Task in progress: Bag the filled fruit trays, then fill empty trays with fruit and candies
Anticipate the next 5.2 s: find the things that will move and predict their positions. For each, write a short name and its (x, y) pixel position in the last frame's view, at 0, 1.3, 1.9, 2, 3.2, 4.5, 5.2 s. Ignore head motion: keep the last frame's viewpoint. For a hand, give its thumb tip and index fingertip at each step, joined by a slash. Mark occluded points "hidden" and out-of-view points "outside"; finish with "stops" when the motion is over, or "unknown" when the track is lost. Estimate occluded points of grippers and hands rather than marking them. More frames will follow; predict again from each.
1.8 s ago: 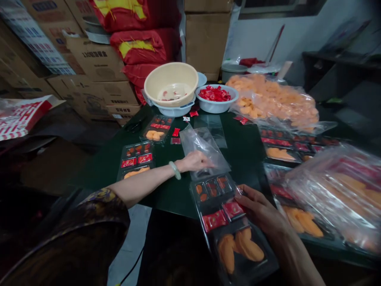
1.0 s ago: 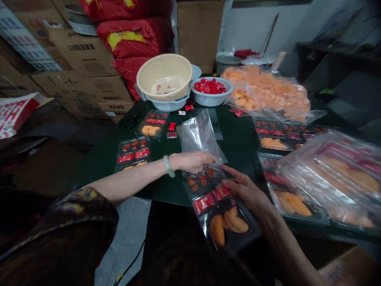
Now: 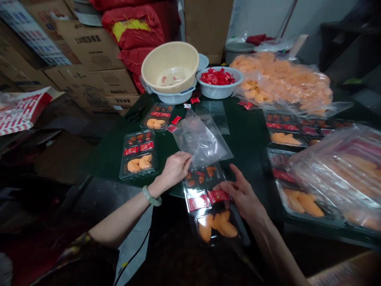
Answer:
filled black fruit tray: (213, 205) (211, 205) (201, 206) (199, 208) (200, 209) stops
clear plastic bag: (199, 145) (196, 147) (191, 147) (192, 147) (195, 149) (192, 164) (198, 173)
left hand: (191, 159)/(192, 162) (188, 161)/(189, 164) (176, 162)/(178, 163) (175, 164)/(177, 166) (173, 171)/(178, 166) (175, 197)/(182, 189) (187, 189)/(183, 193)
right hand: (221, 181)/(231, 166) (218, 177)/(217, 160) (211, 179)/(213, 169) (211, 181)/(212, 172) (216, 187)/(218, 176) (217, 193)/(223, 178) (220, 219)/(221, 214)

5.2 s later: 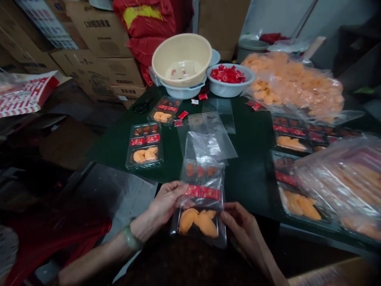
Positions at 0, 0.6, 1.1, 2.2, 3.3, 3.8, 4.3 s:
filled black fruit tray: (201, 203) (206, 170) (200, 159) (191, 148) (202, 148) (202, 146) (240, 138)
clear plastic bag: (204, 168) (205, 160) (200, 157) (191, 149) (201, 150) (202, 148) (243, 148)
left hand: (193, 183)/(188, 186) (194, 172)/(203, 179) (186, 165)/(191, 179) (190, 167)/(188, 167) (189, 173)/(189, 189) (194, 152)/(190, 156) (242, 151)/(238, 141)
right hand: (223, 213)/(223, 209) (214, 191)/(220, 191) (207, 198)/(206, 196) (202, 178)/(200, 184) (190, 165)/(190, 169) (195, 162)/(194, 168) (304, 208)/(290, 204)

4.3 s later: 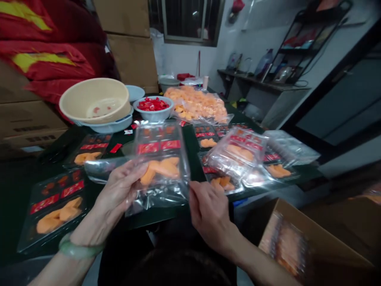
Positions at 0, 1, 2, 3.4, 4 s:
filled black fruit tray: (160, 155) (240, 144) (240, 144) hidden hidden
clear plastic bag: (160, 163) (238, 150) (238, 150) hidden hidden
clear plastic bag: (106, 169) (188, 143) (145, 199) (136, 190) (109, 168)
left hand: (151, 167)/(150, 160) (197, 171)/(195, 150) (128, 187)/(134, 189) (133, 213)/(135, 193) (98, 184)/(103, 185)
right hand: (196, 191)/(190, 193) (262, 174)/(277, 159) (162, 188)/(163, 180) (148, 173)/(151, 174) (143, 175)/(129, 196)

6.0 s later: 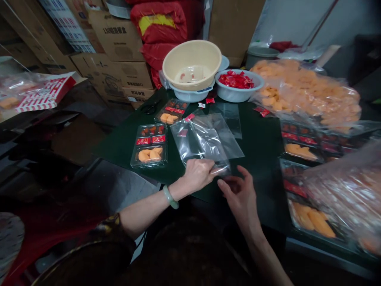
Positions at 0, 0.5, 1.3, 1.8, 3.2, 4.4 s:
filled black fruit tray: (151, 145) (151, 145) (151, 145) (151, 148) (226, 207) (226, 192)
clear plastic bag: (199, 145) (198, 153) (102, 128) (127, 130) (217, 142) (225, 152)
left hand: (224, 170)/(210, 174) (209, 165)/(204, 174) (107, 121)/(112, 130) (130, 134)/(135, 141) (206, 160)/(204, 161) (205, 177)/(212, 178)
right hand: (223, 179)/(240, 166) (223, 177)/(223, 163) (164, 140)/(168, 137) (158, 137)/(160, 138) (236, 185)/(229, 169) (240, 182)/(247, 181)

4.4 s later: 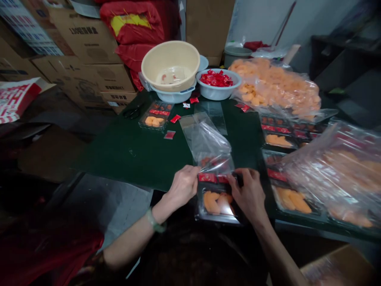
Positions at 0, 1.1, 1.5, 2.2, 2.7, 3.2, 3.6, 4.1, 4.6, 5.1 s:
filled black fruit tray: (216, 189) (194, 155) (154, 164) (131, 151) stops
clear plastic bag: (211, 151) (194, 155) (154, 165) (132, 154) stops
filled black fruit tray: (157, 115) (157, 115) (157, 115) (156, 117) (160, 120) (165, 120) (233, 150) (243, 202) (223, 206) (230, 210)
clear plastic bag: (204, 137) (204, 137) (204, 137) (204, 137) (204, 137) (204, 137) (197, 133) (202, 134) (204, 134) (196, 142)
left hand: (195, 178)/(202, 177) (205, 196)/(202, 202) (167, 206)/(170, 214) (147, 119)/(145, 118) (159, 118)/(149, 116) (166, 113)/(157, 116) (204, 148)/(198, 146) (203, 155)/(204, 156) (208, 157)/(202, 160) (207, 162)/(204, 166)
right hand: (228, 177)/(234, 175) (203, 179)/(204, 186) (164, 187)/(167, 195) (207, 127)/(204, 127) (164, 111)/(166, 114) (168, 110)/(166, 111) (239, 141)/(245, 140) (251, 191)/(249, 189) (229, 188)/(228, 187) (237, 193)/(236, 192)

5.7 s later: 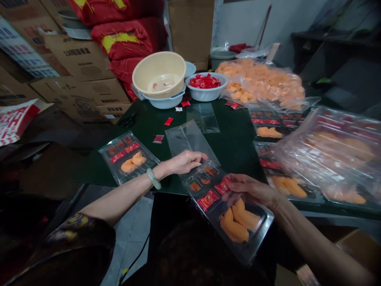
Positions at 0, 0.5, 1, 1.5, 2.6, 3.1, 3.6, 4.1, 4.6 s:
filled black fruit tray: (226, 205) (227, 204) (223, 203) (215, 202) (201, 188) (202, 174) (185, 160) (188, 154) (122, 149)
clear plastic bag: (189, 145) (195, 139) (197, 151) (197, 152) (194, 152) (201, 158) (188, 163) (192, 157) (129, 153)
left hand: (203, 164)/(201, 167) (207, 170)/(214, 171) (188, 162)/(187, 168) (183, 174)/(187, 164) (178, 183)/(192, 176) (182, 194)/(196, 186) (187, 207)/(195, 188) (192, 165)/(187, 166) (125, 168)/(123, 169)
right hand: (227, 188)/(223, 184) (229, 185)/(224, 167) (228, 183)/(224, 167) (225, 185)/(225, 169) (218, 159)/(221, 154) (219, 207)/(211, 189) (201, 176)/(207, 184) (203, 172)/(211, 182) (179, 162)/(175, 167)

